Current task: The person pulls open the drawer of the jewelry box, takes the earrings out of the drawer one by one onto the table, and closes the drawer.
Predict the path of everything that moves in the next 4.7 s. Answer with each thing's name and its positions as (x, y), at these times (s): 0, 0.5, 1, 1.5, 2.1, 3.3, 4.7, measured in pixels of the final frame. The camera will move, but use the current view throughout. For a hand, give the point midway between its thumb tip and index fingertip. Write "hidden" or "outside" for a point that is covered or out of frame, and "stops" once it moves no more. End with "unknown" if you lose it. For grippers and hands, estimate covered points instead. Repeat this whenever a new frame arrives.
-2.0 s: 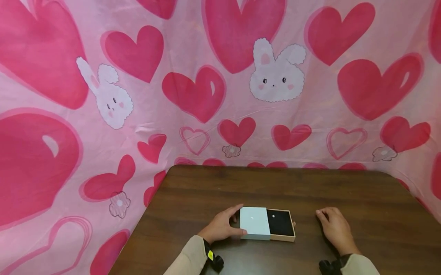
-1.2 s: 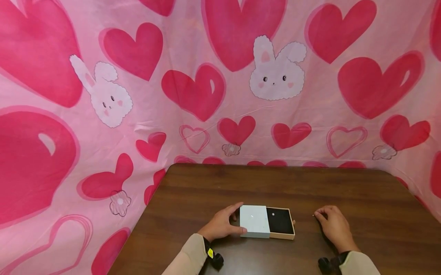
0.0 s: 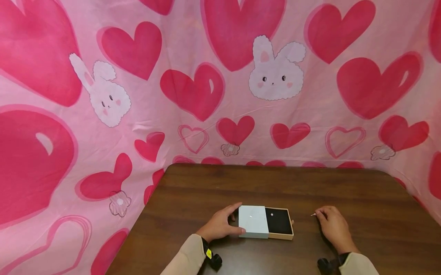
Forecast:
right hand: (320, 214) (322, 211) (317, 208) (310, 207) (304, 207) (294, 213) (278, 216)

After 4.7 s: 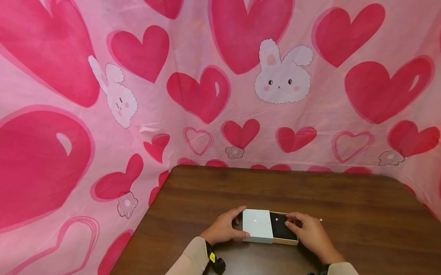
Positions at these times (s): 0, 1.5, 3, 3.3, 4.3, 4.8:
right hand: (287, 223) (279, 226) stops

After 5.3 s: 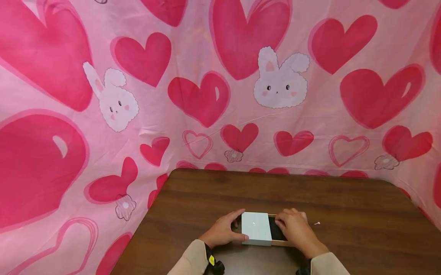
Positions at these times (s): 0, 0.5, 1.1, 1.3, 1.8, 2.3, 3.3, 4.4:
right hand: (277, 225) (277, 225) (280, 226) (280, 225) (284, 224) (287, 223) (295, 227) (304, 225)

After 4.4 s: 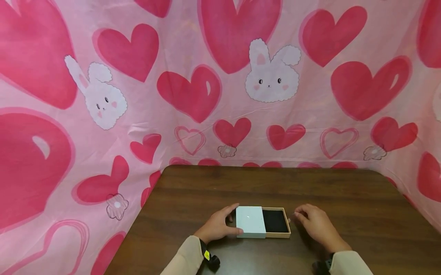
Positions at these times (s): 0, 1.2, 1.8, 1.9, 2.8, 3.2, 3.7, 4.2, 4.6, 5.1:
right hand: (297, 217) (302, 219) (303, 221) (303, 221) (304, 222) (303, 223) stops

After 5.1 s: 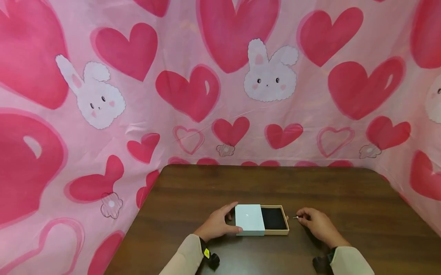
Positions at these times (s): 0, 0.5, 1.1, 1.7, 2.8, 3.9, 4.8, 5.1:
right hand: (299, 221) (300, 220) (301, 219) (302, 212) (309, 204) (299, 210) (289, 216) (288, 217)

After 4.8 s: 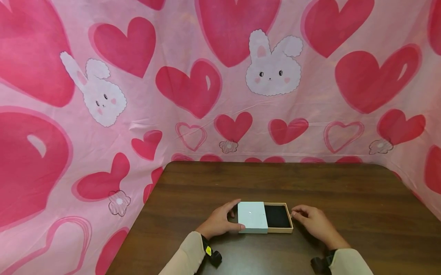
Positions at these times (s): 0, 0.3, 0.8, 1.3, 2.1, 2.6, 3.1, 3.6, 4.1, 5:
right hand: (293, 215) (292, 215) (292, 219) (292, 219) (291, 220) (291, 219) (292, 220) (290, 219) (289, 219) (285, 219)

